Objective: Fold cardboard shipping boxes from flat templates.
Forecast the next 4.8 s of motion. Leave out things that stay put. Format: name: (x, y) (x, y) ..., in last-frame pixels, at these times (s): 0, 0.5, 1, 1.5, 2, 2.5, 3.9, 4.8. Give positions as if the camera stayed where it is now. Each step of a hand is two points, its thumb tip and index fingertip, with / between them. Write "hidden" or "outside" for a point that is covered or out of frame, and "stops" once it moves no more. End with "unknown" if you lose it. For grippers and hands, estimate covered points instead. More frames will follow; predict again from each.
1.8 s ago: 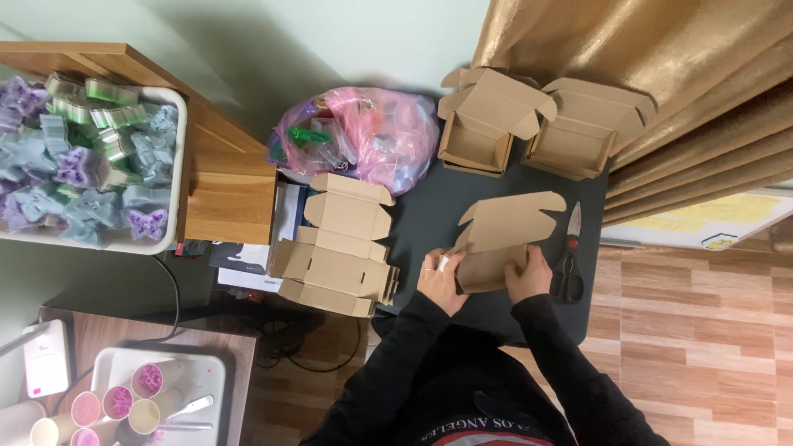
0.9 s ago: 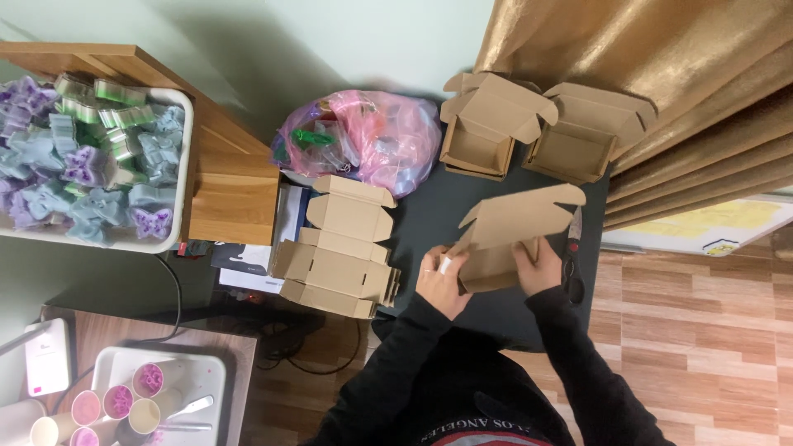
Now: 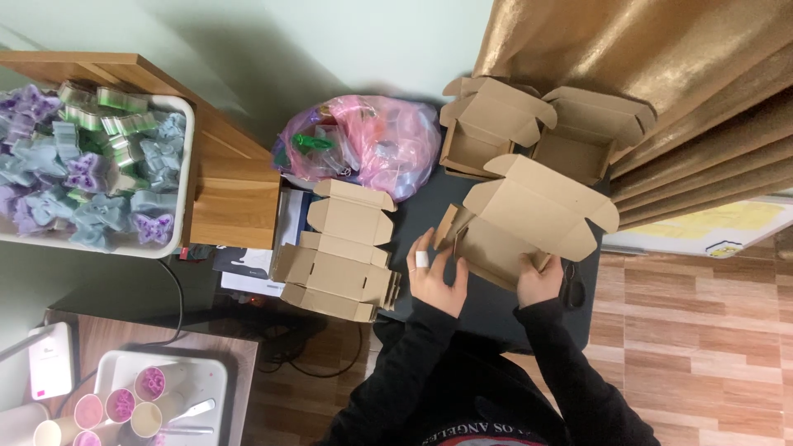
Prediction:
brown cardboard mailer box: (520, 229) (517, 231) (510, 230) (511, 232) (511, 235) (495, 239) (502, 243) (494, 242)
left hand: (459, 260)/(450, 250) (451, 258)/(449, 246) (459, 254)/(450, 256) (450, 263)/(433, 238) (463, 248)/(454, 233) (454, 255)/(448, 241) (479, 312)/(461, 244) (481, 312)/(453, 244)
right hand: (525, 255)/(534, 242) (521, 256)/(534, 242) (515, 258)/(528, 242) (513, 261)/(526, 248) (521, 261)/(532, 245) (515, 263)/(524, 247) (515, 271)/(517, 252) (513, 319)/(522, 241)

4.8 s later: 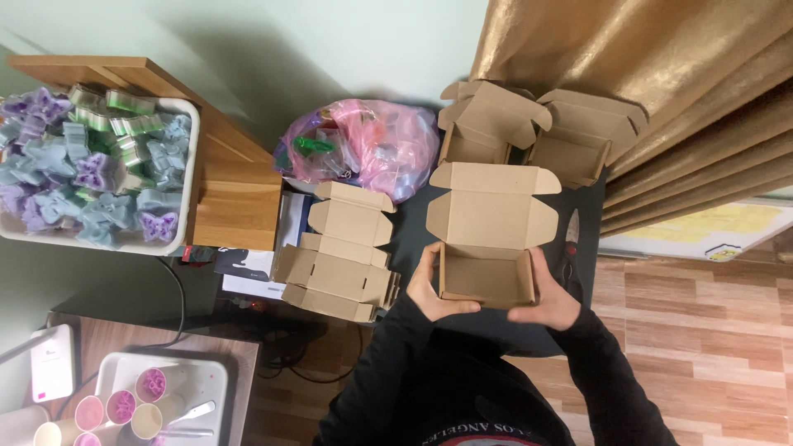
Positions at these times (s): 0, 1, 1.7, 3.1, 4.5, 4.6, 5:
brown cardboard mailer box: (489, 240) (495, 243) (490, 248) (488, 145) (498, 135) stops
left hand: (477, 309)/(449, 243) (491, 314)/(458, 247) (482, 303)/(450, 235) (469, 196)/(434, 153) (377, 251)/(363, 234) (354, 261)/(333, 243) (340, 275)/(327, 256)
right hand: (509, 316)/(518, 239) (517, 268)/(526, 229) (543, 258)/(523, 239) (507, 183)/(509, 179) (421, 259)/(427, 264) (408, 275)/(419, 282) (397, 290)/(408, 291)

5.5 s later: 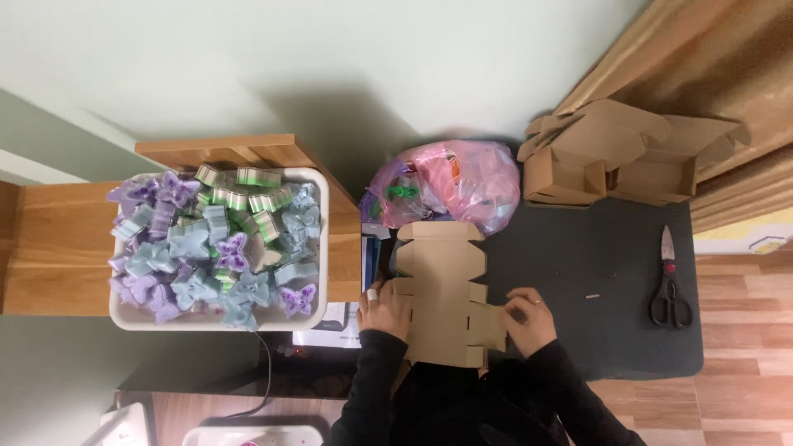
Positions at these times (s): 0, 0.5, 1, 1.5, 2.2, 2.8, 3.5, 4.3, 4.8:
brown cardboard mailer box: (440, 297) (448, 295) (510, 304) (597, 295) (644, 302) (657, 310) (658, 300) (677, 313) (683, 315)
left hand: (405, 303)/(391, 281) (392, 310)/(380, 298) (440, 320)/(410, 291) (495, 313)/(500, 282) (573, 347)/(537, 278) (567, 391)/(540, 306) (581, 354)/(540, 297) (596, 368)/(547, 310) (593, 362)/(552, 297)
right hand: (504, 312)/(508, 311) (513, 303)/(515, 306) (580, 294)/(581, 297) (634, 305)/(628, 279) (647, 310)/(631, 276) (659, 304)/(648, 278) (671, 302)/(655, 276) (687, 299)/(651, 264) (686, 279)/(666, 279)

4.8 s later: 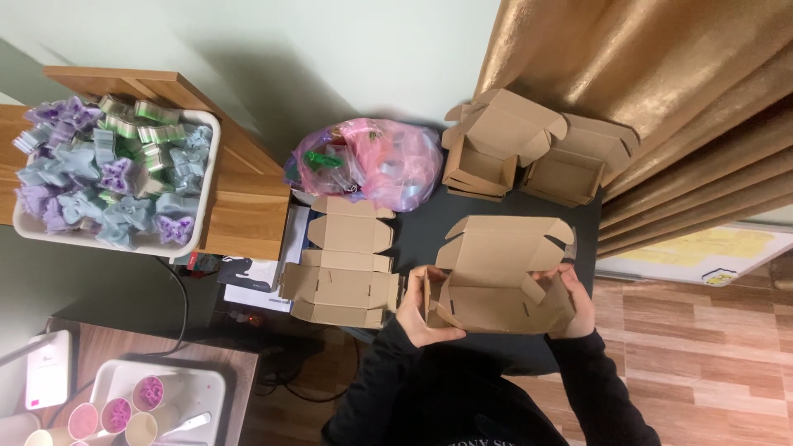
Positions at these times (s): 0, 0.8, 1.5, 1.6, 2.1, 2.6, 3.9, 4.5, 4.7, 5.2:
brown cardboard mailer box: (494, 280) (494, 295) (502, 296) (502, 296) (498, 291) (494, 285) (490, 292) (491, 287) stops
left hand: (461, 335)/(438, 273) (449, 324)/(444, 273) (473, 365)/(450, 266) (477, 369)/(453, 266) (477, 341)/(442, 268) (473, 337)/(429, 273) (473, 337)/(436, 262) (477, 334)/(437, 259) (478, 330)/(434, 260) (481, 327)/(442, 274)
right hand: (567, 274)/(551, 273) (556, 271)/(537, 266) (561, 278)/(549, 267) (561, 278)/(551, 267) (555, 281)/(543, 265) (533, 289)/(529, 265) (512, 297)/(509, 290) (515, 298)/(517, 285) (519, 296)/(521, 280) (515, 295)/(522, 264)

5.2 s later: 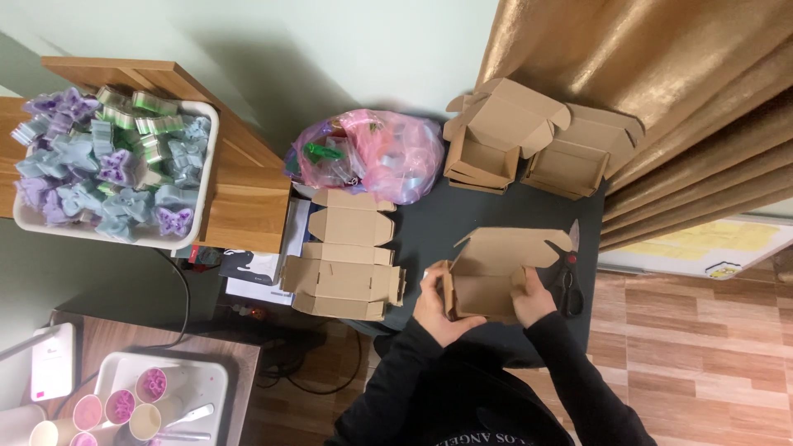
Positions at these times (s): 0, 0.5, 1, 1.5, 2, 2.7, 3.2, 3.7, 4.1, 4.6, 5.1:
brown cardboard mailer box: (496, 276) (494, 275) (492, 275) (493, 274) (495, 269) (485, 274) (477, 283) (474, 282) (484, 274) (485, 277) (495, 268)
left hand: (482, 321)/(444, 267) (480, 328)/(456, 258) (479, 329)/(450, 247) (480, 321)/(434, 247) (487, 317)/(465, 263) (456, 284)/(432, 266) (451, 292)/(434, 268) (443, 294)/(424, 266) (452, 292)/(440, 260) (450, 290)/(434, 260) (489, 312)/(447, 244)
right hand: (517, 289)/(524, 258) (518, 289)/(525, 259) (521, 292)/(525, 264) (524, 292)/(528, 263) (522, 292)/(528, 262) (517, 287)/(523, 258) (511, 283)/(518, 260) (505, 289)/(513, 261) (512, 286)/(521, 259) (506, 290)/(521, 264) (515, 276)/(533, 241)

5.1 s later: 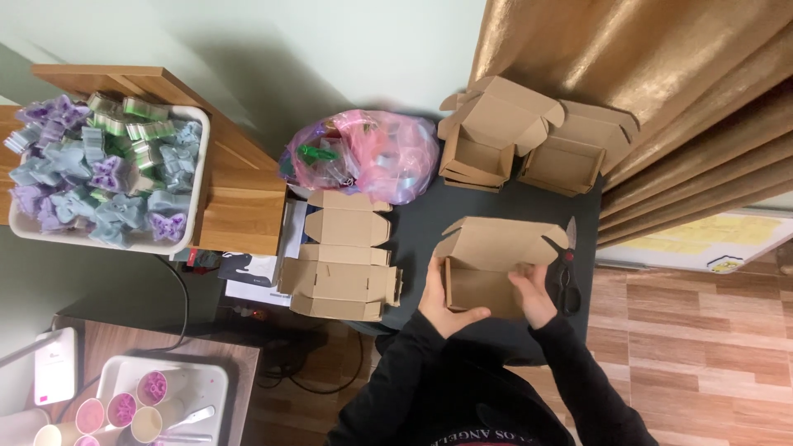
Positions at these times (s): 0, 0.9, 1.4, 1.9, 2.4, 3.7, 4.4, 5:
brown cardboard mailer box: (493, 268) (482, 287) (479, 285) (504, 246) (566, 182) (566, 169) (568, 155) (568, 155)
left hand: (487, 312)/(444, 244) (484, 303)/(443, 266) (476, 303)/(423, 239) (502, 294)/(444, 220) (471, 193)/(473, 184) (481, 196)/(482, 180) (469, 234)/(465, 224) (332, 287)/(317, 271)
right hand: (514, 275)/(532, 240) (528, 275)/(524, 276) (516, 273)/(509, 257) (524, 270)/(524, 265) (596, 196)/(604, 195) (578, 194)/(603, 186) (497, 239)/(497, 227) (403, 282)/(405, 275)

